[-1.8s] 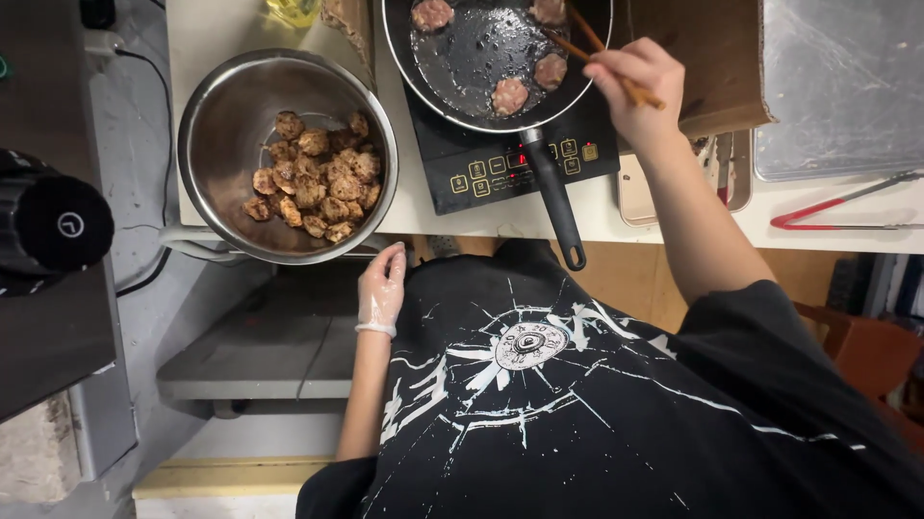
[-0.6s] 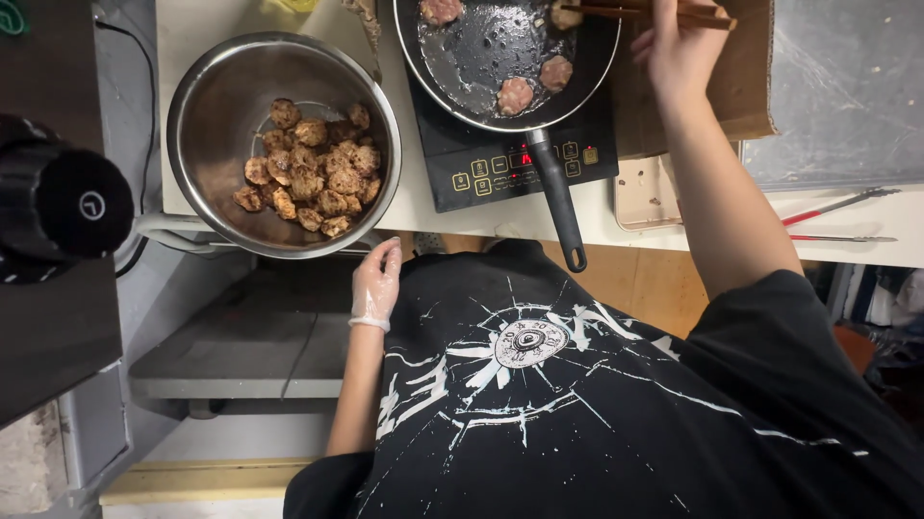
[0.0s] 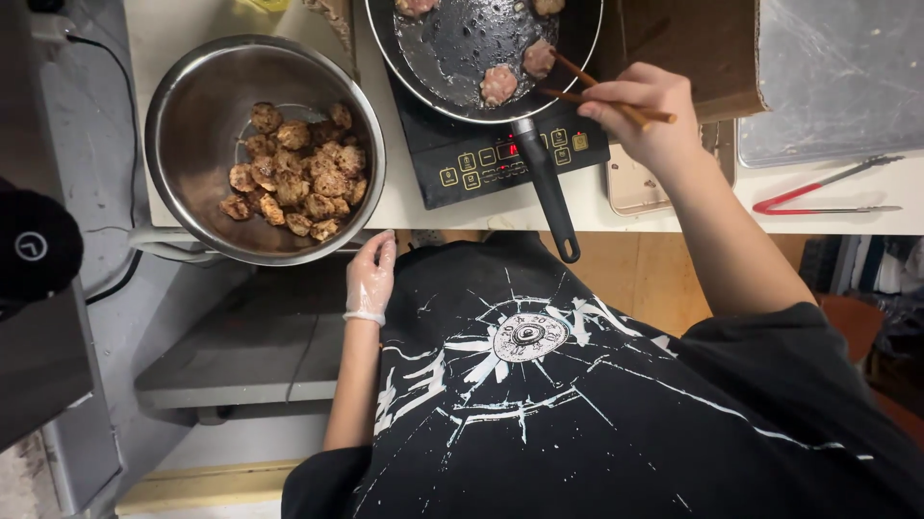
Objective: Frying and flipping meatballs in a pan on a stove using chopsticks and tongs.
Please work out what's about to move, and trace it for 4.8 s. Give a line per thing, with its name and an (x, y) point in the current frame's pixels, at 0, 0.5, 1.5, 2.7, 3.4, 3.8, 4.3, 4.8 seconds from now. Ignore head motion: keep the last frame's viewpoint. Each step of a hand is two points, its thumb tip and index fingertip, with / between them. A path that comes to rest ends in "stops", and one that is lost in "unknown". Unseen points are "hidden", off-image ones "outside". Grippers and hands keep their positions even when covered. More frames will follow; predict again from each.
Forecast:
wooden chopsticks: (608, 98) (578, 95) (585, 72) (653, 47) (642, 100) (603, 91) (580, 73) (684, 101)
meatball: (539, 58) (541, 29) (541, 7) (548, 30) (588, 23) stops
meatball: (498, 85) (498, 85) (498, 85) (498, 85) (498, 85) (505, 61) (474, 45) (474, 45)
left hand: (392, 242)/(389, 235) (392, 244)/(390, 235) (392, 243)/(389, 235) (396, 248)/(393, 239) (411, 236)/(408, 227) stops
right hand: (582, 110)/(592, 94) (562, 123)/(569, 105) (567, 106)/(572, 92) (659, 30)/(651, 43) (627, 95)/(629, 89) (613, 79)/(604, 86) (592, 65)/(582, 72) (723, 81)/(683, 104)

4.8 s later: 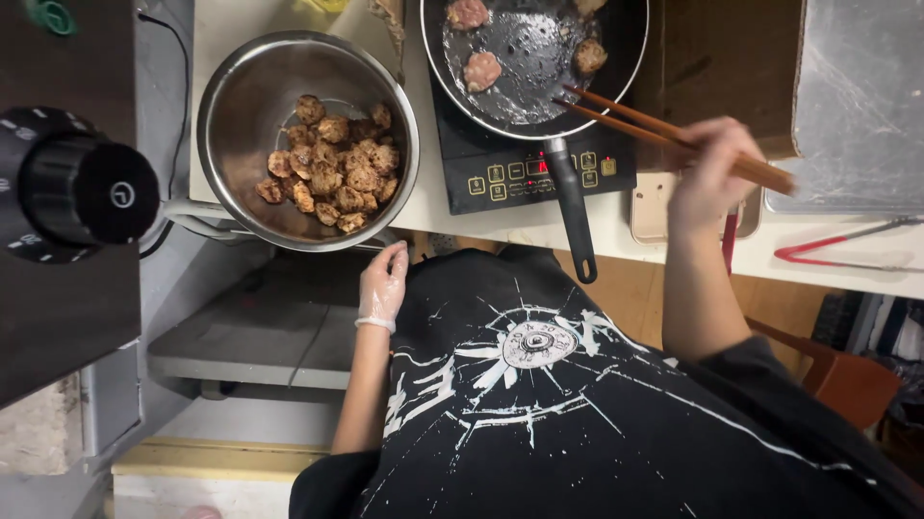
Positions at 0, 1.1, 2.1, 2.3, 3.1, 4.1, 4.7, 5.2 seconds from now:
wooden chopsticks: (671, 138) (545, 82) (549, 72) (558, 82) (580, 122) (566, 100) (542, 76) (545, 82)
meatball: (482, 71) (447, 52) (453, 55) (455, 56) (455, 84) (455, 84) (446, 82) (454, 77)
right hand: (706, 123)/(670, 142) (578, 70)/(554, 83) (583, 58)/(562, 72) (578, 68)/(563, 82) (577, 122)/(577, 119) (578, 85)/(572, 95) (567, 58)/(550, 71) (571, 66)/(554, 77)

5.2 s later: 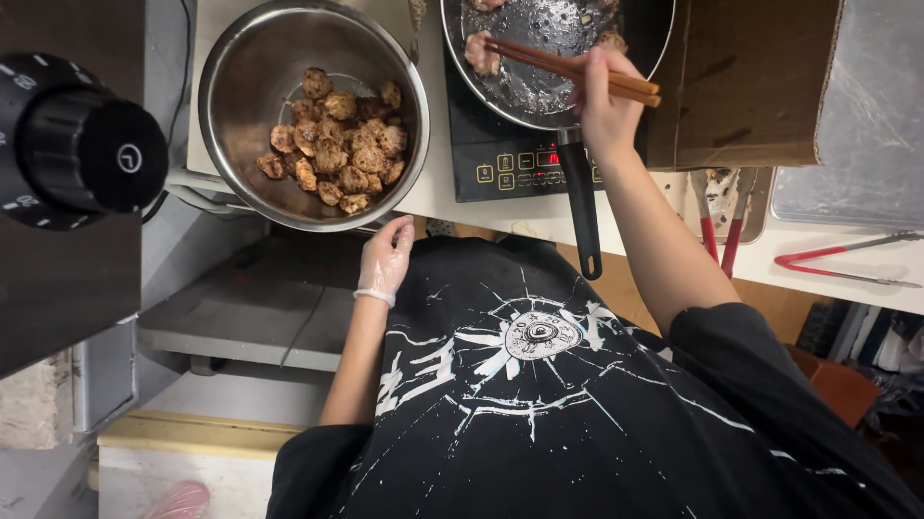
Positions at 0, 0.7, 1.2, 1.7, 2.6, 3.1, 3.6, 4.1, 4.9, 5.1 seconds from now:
wooden chopsticks: (572, 69) (588, 59) (592, 39) (631, 49) (844, 169) outside outside outside (899, 197) (887, 197)
black frying pan: (557, 26) (557, 26) (557, 26) (557, 26) (557, 26) outside (665, 1) (630, 12) (606, 13) (604, 14)
meatball: (611, 42) (611, 42) (611, 42) (611, 42) (611, 42) (707, 34) (711, 43) (674, 60) (651, 50) (651, 51)
meatball: (482, 53) (492, 46) (501, 40) (495, 50) (495, 50) (569, 37) (586, 50) (559, 50) (534, 19) (534, 23)
left hand: (411, 228)/(409, 219) (412, 232)/(409, 223) (411, 235)/(408, 226) (415, 240)/(411, 232) (598, 197)/(622, 212) (683, 176)/(709, 180) (687, 201)/(703, 210) (638, 220)/(632, 239) (595, 221)/(588, 240) (596, 221)/(588, 238)
right hand: (600, 53)/(581, 64) (619, 38)/(596, 55) (615, 18)/(595, 36) (664, 31)/(646, 41) outside/(868, 176) outside outside outside outside outside/(911, 207)

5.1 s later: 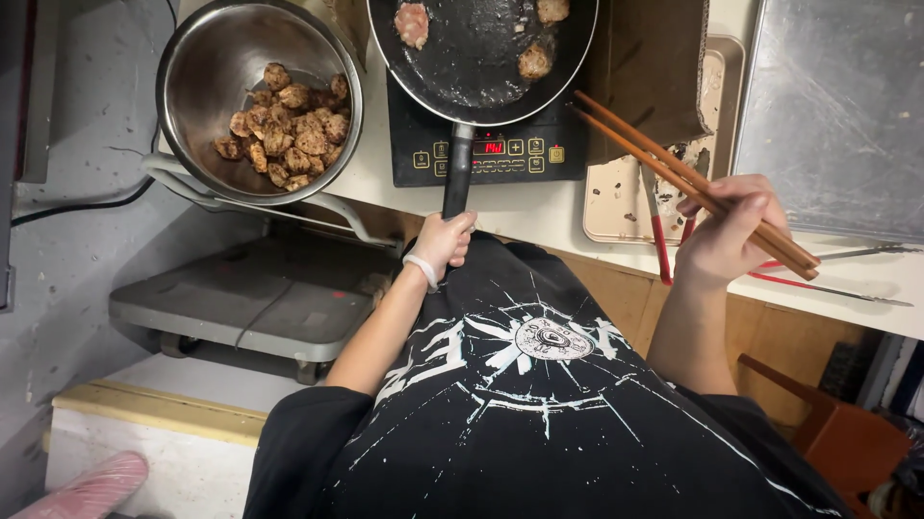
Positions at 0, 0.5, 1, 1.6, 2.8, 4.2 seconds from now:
wooden chopsticks: (693, 185) (692, 182) (669, 170) (522, 60) (485, 67) (477, 21)
black frying pan: (482, 22) (498, 8) (508, 17) (514, 29) stops
meatball: (536, 61) (547, 56) (556, 57) (556, 57) (556, 57) hidden
meatball: (411, 23) (427, 20) (440, 40) (436, 46) (405, 26) outside
left hand: (475, 214)/(467, 231) (484, 201)/(475, 218) (514, 225)/(508, 231) (391, 255)/(397, 259) (364, 235)/(373, 241) (364, 234)/(373, 241)
right hand: (763, 200)/(718, 196) (757, 194)/(712, 189) (724, 178)/(692, 188) (536, 42)/(533, 51) (491, 60)/(487, 68) (476, 26)/(476, 22)

